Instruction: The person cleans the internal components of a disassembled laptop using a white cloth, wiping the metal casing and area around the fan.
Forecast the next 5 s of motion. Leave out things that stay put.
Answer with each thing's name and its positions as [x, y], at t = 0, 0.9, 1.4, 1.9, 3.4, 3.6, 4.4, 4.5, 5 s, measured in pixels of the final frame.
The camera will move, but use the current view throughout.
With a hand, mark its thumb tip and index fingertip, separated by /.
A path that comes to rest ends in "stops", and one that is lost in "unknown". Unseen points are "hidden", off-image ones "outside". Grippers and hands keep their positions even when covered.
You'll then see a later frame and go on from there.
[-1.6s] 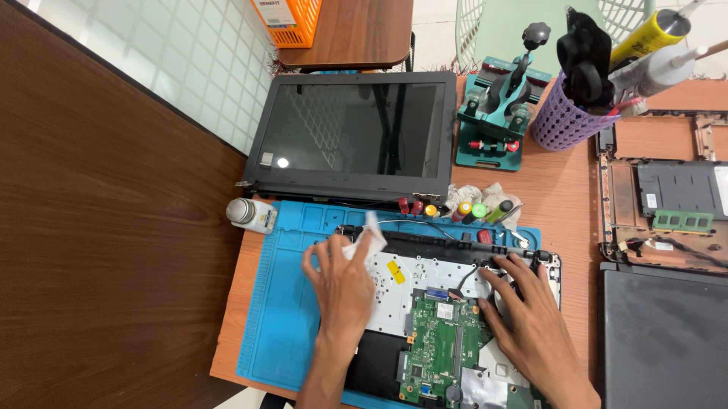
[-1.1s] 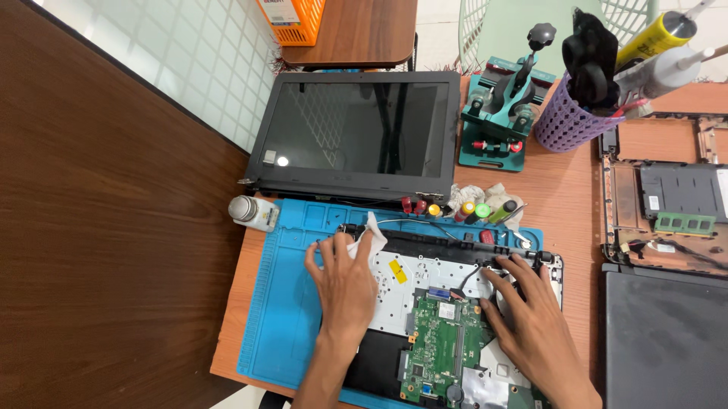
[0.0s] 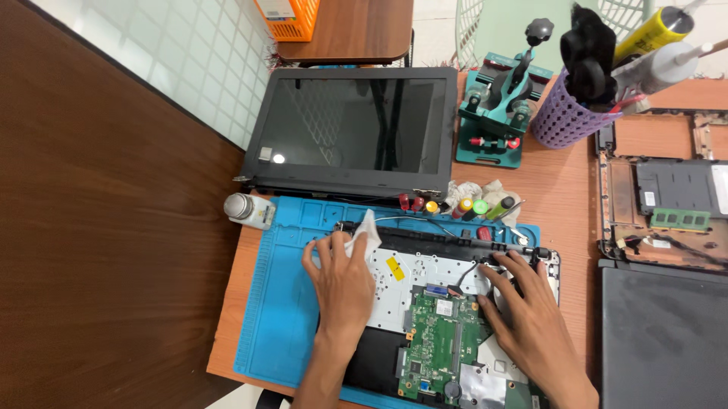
white wiping cloth: [365, 235] [365, 237] [392, 241] [413, 246] [453, 267] [465, 269] [463, 271] [459, 269] [423, 256]
left hand: [360, 263]/[365, 235] [355, 266]/[363, 236] [384, 267]/[395, 241] [400, 270]/[415, 248] [443, 291]/[466, 262] [452, 293]/[472, 262] [454, 295]/[472, 263] [449, 293]/[466, 262] [402, 279]/[422, 254]

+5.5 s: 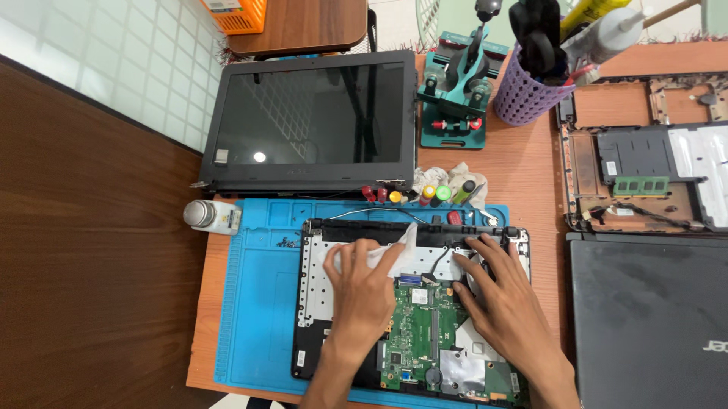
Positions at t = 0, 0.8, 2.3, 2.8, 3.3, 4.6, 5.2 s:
white wiping cloth: [396, 250] [353, 246] [368, 255] [361, 247] [351, 263] [350, 250] [352, 247]
left hand: [382, 275]/[397, 246] [349, 276]/[352, 246] [359, 287]/[363, 249] [358, 277]/[355, 243] [344, 271]/[336, 254] [351, 269]/[354, 244] [351, 268]/[358, 241]

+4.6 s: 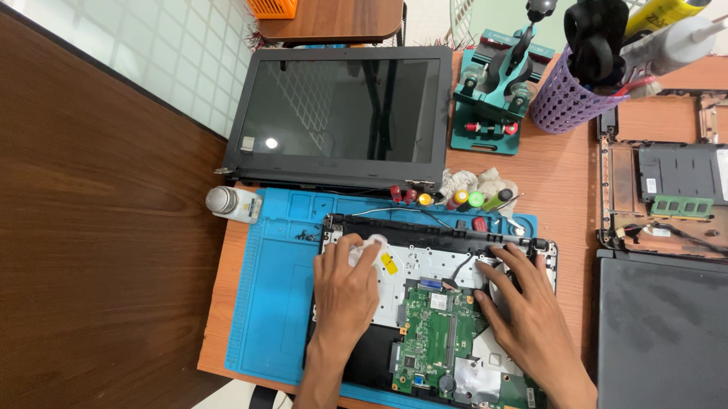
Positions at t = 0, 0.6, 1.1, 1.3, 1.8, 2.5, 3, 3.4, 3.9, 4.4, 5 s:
white wiping cloth: [371, 249] [373, 246] [373, 246] [373, 246] [370, 250] [346, 243] [354, 239] [363, 251] [373, 256] [325, 245] [335, 244]
left hand: [370, 268]/[376, 243] [370, 268]/[380, 240] [369, 272]/[380, 240] [366, 267]/[377, 240] [364, 278]/[379, 246] [353, 263]/[354, 238] [358, 264]/[365, 238] [362, 274]/[373, 252] [369, 281]/[379, 251] [333, 270]/[335, 241] [337, 270]/[342, 240]

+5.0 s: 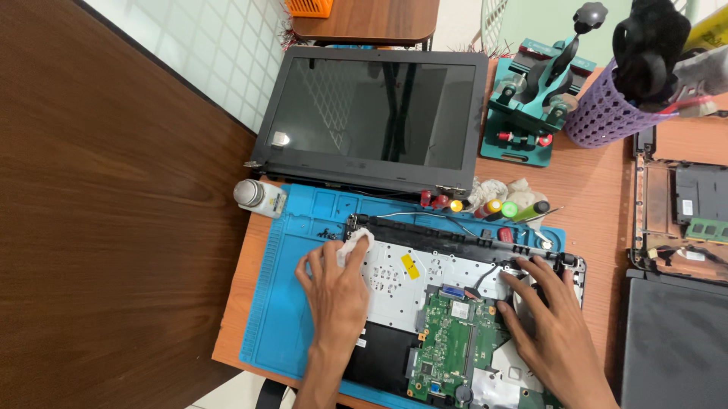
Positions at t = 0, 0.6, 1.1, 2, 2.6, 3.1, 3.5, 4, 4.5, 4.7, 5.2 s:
white wiping cloth: [355, 243] [346, 244] [349, 237] [345, 224] [337, 239] [337, 240] [334, 238] [320, 245] [332, 254] [336, 240] [333, 245]
left hand: [355, 270]/[363, 239] [349, 269]/[353, 242] [355, 269]/[357, 239] [344, 254]/[352, 224] [330, 260]/[345, 241] [337, 268]/[344, 238] [333, 264]/[345, 236] [320, 270]/[330, 242] [328, 285]/[341, 257] [330, 269]/[343, 243] [327, 274]/[341, 247]

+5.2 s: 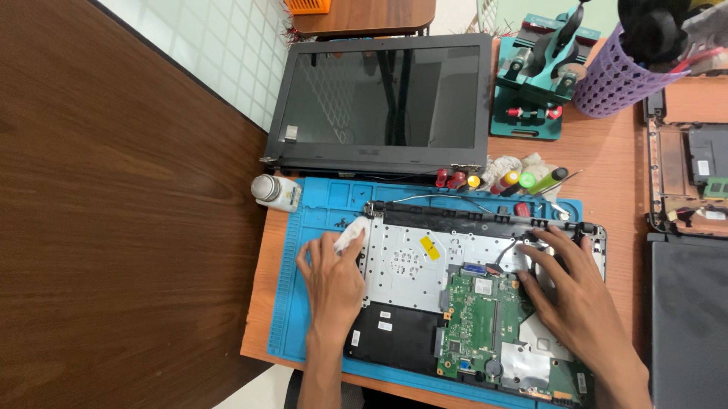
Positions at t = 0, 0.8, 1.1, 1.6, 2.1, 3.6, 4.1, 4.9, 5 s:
white wiping cloth: [353, 232] [353, 240] [350, 260] [352, 255] [356, 244] [361, 226] [357, 241] [350, 246] [349, 256]
left hand: [349, 261]/[361, 233] [351, 270]/[361, 241] [351, 292]/[359, 261] [354, 288]/[360, 256] [355, 275]/[361, 247] [359, 259]/[368, 227] [358, 274]/[362, 240] [342, 273]/[360, 250] [340, 281]/[358, 259]

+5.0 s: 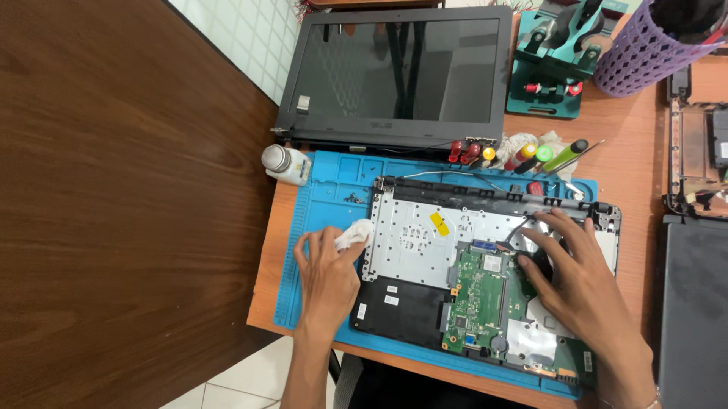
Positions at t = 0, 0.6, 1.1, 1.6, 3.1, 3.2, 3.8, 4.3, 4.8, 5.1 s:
white wiping cloth: [355, 233] [358, 233] [360, 238] [364, 246] [359, 218] [357, 238] [350, 281] [352, 278] [351, 276] [354, 261]
left hand: [345, 257]/[364, 236] [352, 262]/[365, 238] [354, 266]/[363, 241] [358, 277]/[363, 251] [350, 247]/[366, 221] [344, 267]/[363, 240] [339, 310]/[353, 282] [340, 306]/[354, 284] [342, 303]/[354, 280] [348, 296]/[357, 268]

